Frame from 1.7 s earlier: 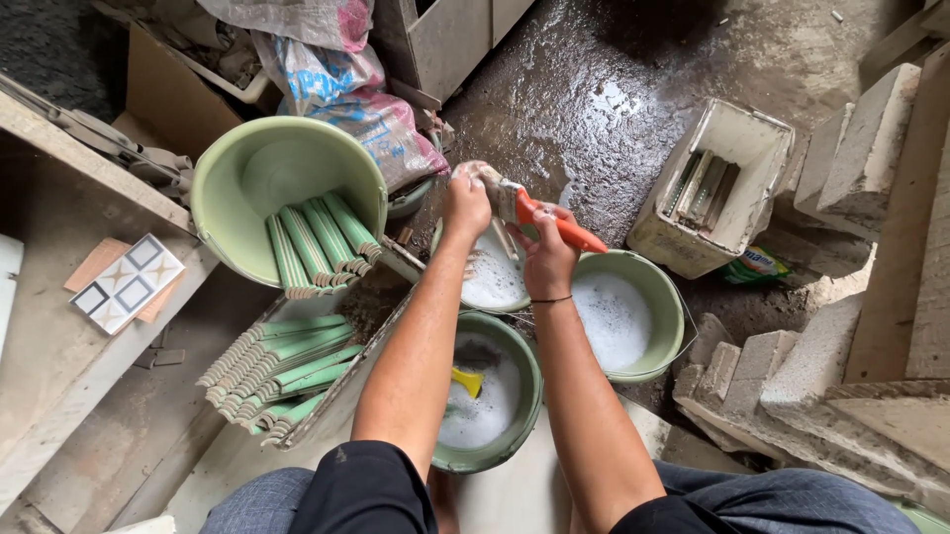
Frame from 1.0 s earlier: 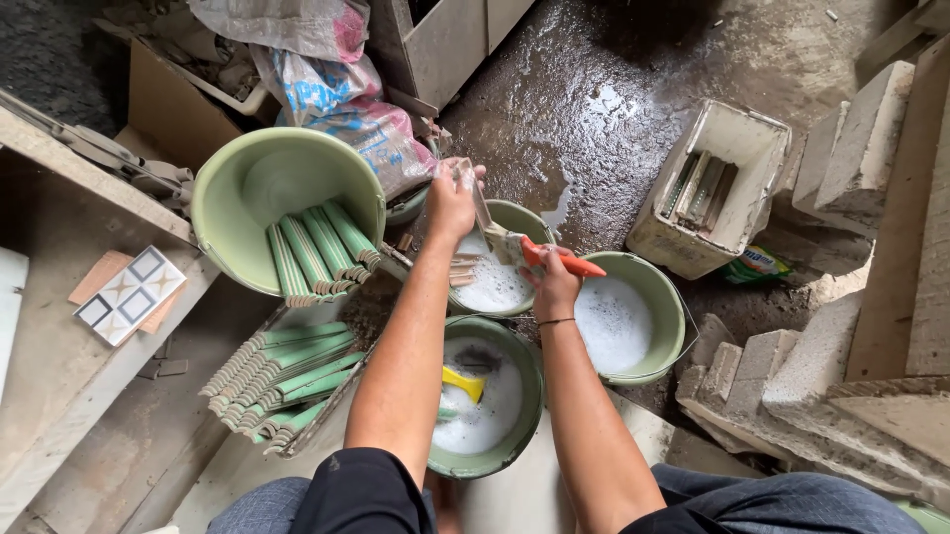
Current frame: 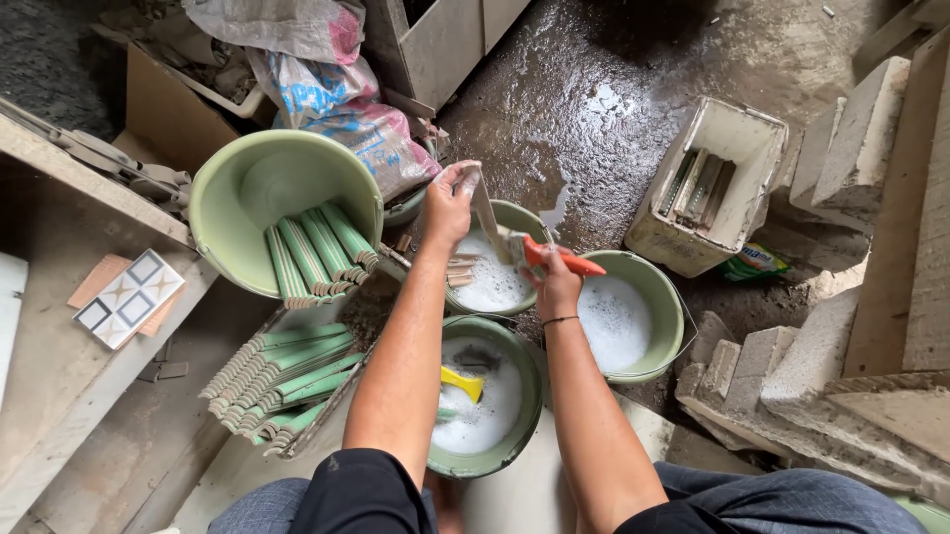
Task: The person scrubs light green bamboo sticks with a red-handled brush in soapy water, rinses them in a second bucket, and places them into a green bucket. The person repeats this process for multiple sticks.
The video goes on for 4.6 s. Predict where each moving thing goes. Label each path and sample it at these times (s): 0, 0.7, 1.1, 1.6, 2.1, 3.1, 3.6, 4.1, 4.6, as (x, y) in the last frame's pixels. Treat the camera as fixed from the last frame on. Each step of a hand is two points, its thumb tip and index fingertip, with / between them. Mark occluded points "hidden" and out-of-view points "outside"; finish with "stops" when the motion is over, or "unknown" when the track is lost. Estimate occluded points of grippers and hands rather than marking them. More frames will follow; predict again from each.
red-handled brush: (543, 255) (546, 227) (538, 258) stops
light green bamboo stick: (484, 212) (460, 209) (465, 210) stops
left hand: (476, 180)/(479, 174) (430, 170)/(441, 145) (445, 165)/(465, 149) (467, 175)/(475, 169) (461, 174)/(468, 170) (466, 178)/(476, 177) (466, 177)/(475, 178) (458, 168)/(465, 166) (454, 170)/(460, 170)
right hand: (541, 249)/(548, 247) (545, 220)/(554, 220) (532, 252)/(538, 251) (537, 246)/(545, 247) (536, 247)/(545, 245) (529, 248)/(539, 247) stops

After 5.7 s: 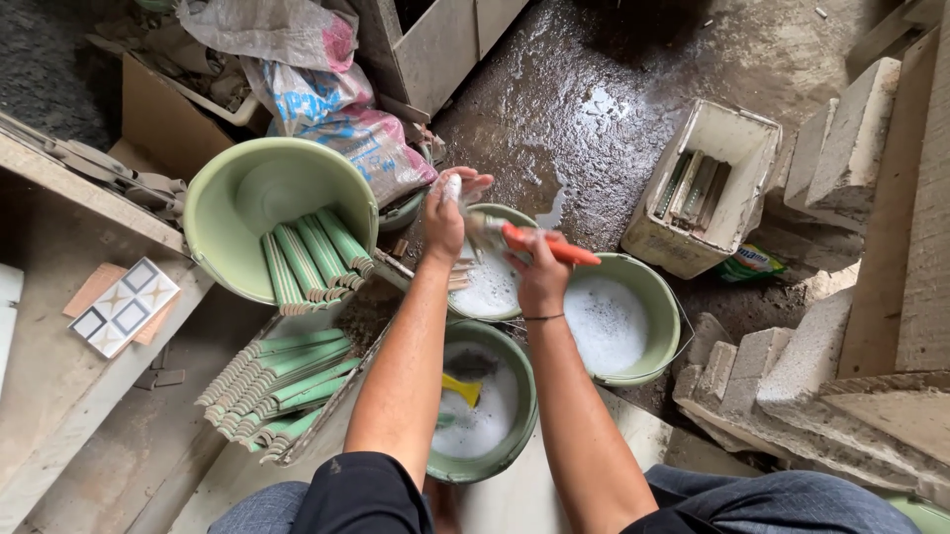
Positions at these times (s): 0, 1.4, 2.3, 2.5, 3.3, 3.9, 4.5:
red-handled brush: (530, 240) (527, 265) (520, 248) (525, 268) (548, 218) (529, 247) (532, 276)
light green bamboo stick: (465, 220) (451, 219) (449, 215) (451, 220) (476, 247) (477, 224) (473, 229)
left hand: (453, 186)/(477, 174) (415, 168)/(439, 170) (427, 173)/(451, 173) (419, 162)/(441, 166) (485, 229)/(490, 213) (460, 207)/(472, 174) (448, 199)/(460, 177)
right hand: (520, 232)/(529, 233) (525, 260)/(531, 261) (517, 241)/(521, 243) (518, 266)/(518, 258) (552, 204)/(550, 208) (529, 235)/(528, 240) (530, 269)/(534, 270)

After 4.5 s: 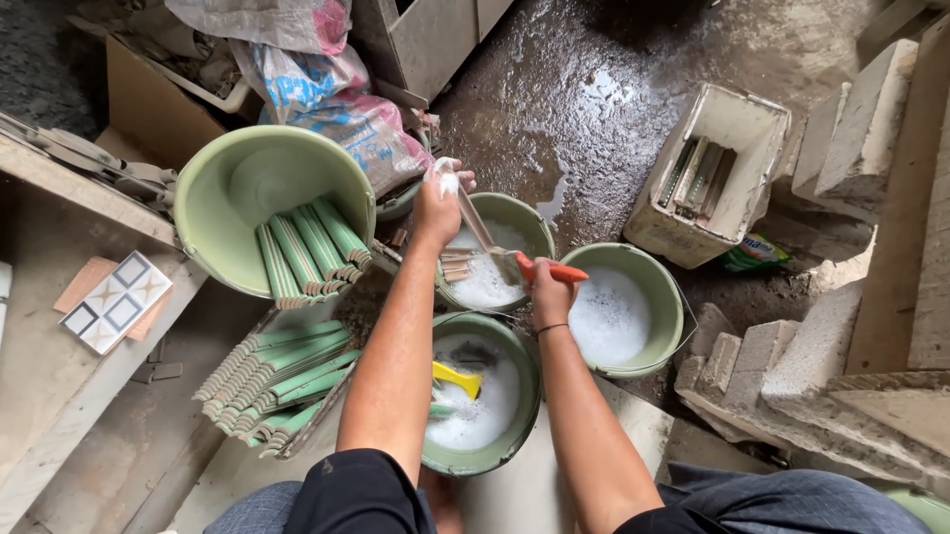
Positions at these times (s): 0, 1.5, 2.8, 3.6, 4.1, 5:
red-handled brush: (534, 268) (519, 253) (537, 256) (520, 248) (521, 244) (540, 218)
light green bamboo stick: (475, 221) (467, 231) (457, 355) hidden hidden hidden
light green bamboo stick: hidden hidden hidden (471, 259) (473, 247) (480, 233)
left hand: (449, 191)/(461, 167) (446, 211)/(444, 203) (454, 347)/(449, 347) (467, 227)/(467, 230) (468, 211)/(464, 213) (486, 238)/(489, 227)
right hand: (532, 261)/(537, 262) (518, 243)/(518, 244) (531, 244)/(536, 246) (508, 244)/(514, 247) (509, 240)/(519, 240) (535, 221)/(535, 215)

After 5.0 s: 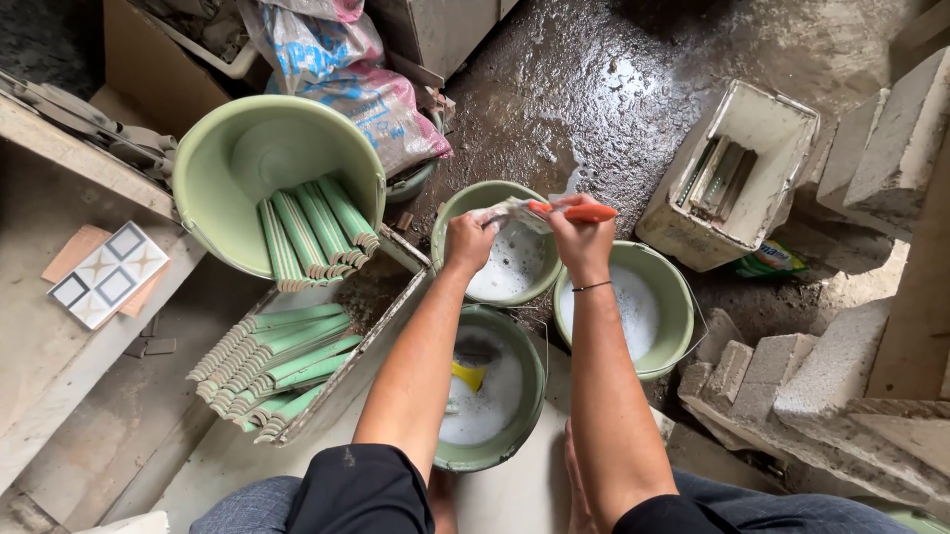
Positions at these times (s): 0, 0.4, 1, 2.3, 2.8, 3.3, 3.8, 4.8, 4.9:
red-handled brush: (555, 212) (550, 215) (535, 220) (533, 238) (547, 214) (538, 236) (547, 196) (538, 223) (539, 209)
light green bamboo stick: (490, 223) (487, 225) (495, 231) (489, 235) (501, 233) (485, 205) (494, 217) (465, 183) (471, 190)
left hand: (496, 228)/(500, 217) (495, 230)/(502, 224) (477, 198)/(479, 193) (457, 187)/(473, 189) (489, 194)/(504, 204) (454, 159)/(477, 153) (475, 178)/(497, 179) (426, 141)/(453, 132) (431, 145)/(457, 135)
right hand: (550, 214)/(551, 208) (537, 215)/(543, 212) (525, 216)/(531, 212) (528, 236)/(533, 229) (545, 207)/(554, 209) (531, 229)/(540, 228) (539, 189)/(549, 190) (525, 219)/(533, 216) (527, 200)/(536, 201)

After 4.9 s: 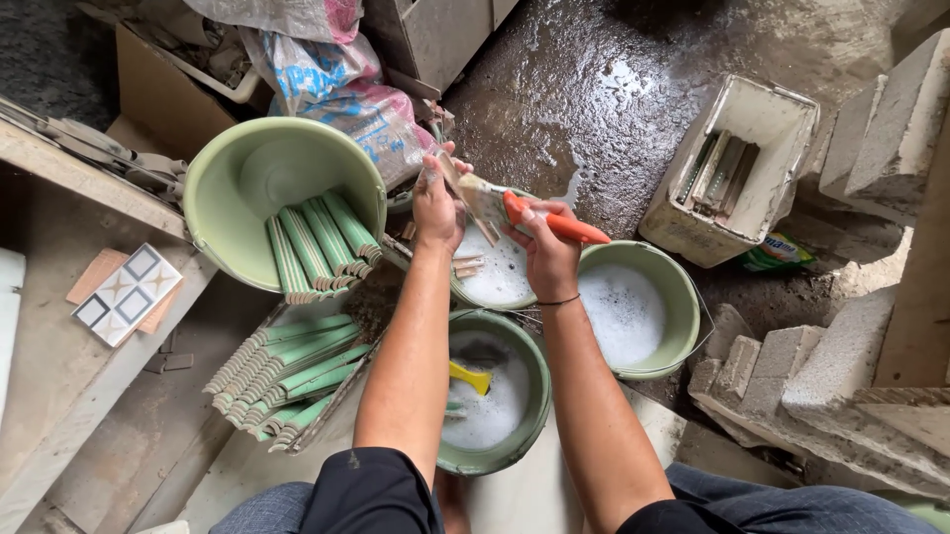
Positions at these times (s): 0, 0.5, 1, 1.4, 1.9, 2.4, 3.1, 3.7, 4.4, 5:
red-handled brush: (534, 215) (533, 225) (520, 247) (544, 242) (574, 228) (581, 209) (574, 238) (587, 212) (591, 207) (589, 215)
light green bamboo stick: (468, 199) (452, 181) (457, 178) (463, 187) (448, 173) (452, 174) (456, 173) (457, 170) (455, 173) (469, 168)
left hand: (425, 158)/(452, 146) (402, 146)/(433, 131) (392, 144)/(427, 126) (486, 184)/(457, 171) (455, 164)/(447, 148) (460, 165)/(454, 150) (464, 163)/(456, 148) (465, 162)/(459, 145) (465, 166)/(457, 150) (469, 158)/(486, 150)
right hand: (522, 207)/(531, 207) (522, 219)/(530, 219) (516, 231)/(522, 223) (521, 229)/(525, 222) (581, 227)/(583, 225) (591, 210)/(593, 210) (577, 238)/(579, 238) (595, 211)/(599, 211) stops

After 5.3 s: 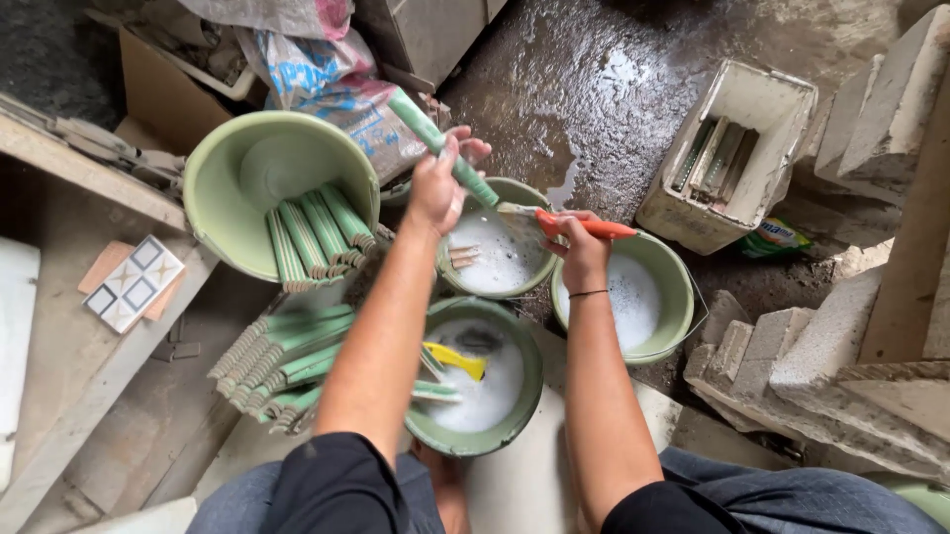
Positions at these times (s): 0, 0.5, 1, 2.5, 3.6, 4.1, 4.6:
red-handled brush: (564, 223) (589, 217) (574, 220) (493, 240) (520, 237) (524, 211) (516, 226)
light green bamboo stick: (442, 147) (471, 348) hidden (449, 402) stops
light green bamboo stick: hidden hidden hidden hidden (486, 254) (476, 205) (478, 221)
left hand: (449, 135)/(470, 130) (444, 358)/(442, 353) (471, 383)/(466, 374) (466, 213)/(472, 219) (474, 247)/(475, 253) (463, 191)/(467, 190) (457, 182)/(459, 177)
right hand: (555, 219)/(560, 217) (589, 209)/(597, 210) (572, 211)/(577, 210) (480, 241)/(478, 237) (523, 227)/(526, 226) (521, 204)/(523, 202) (511, 214)/(512, 211)

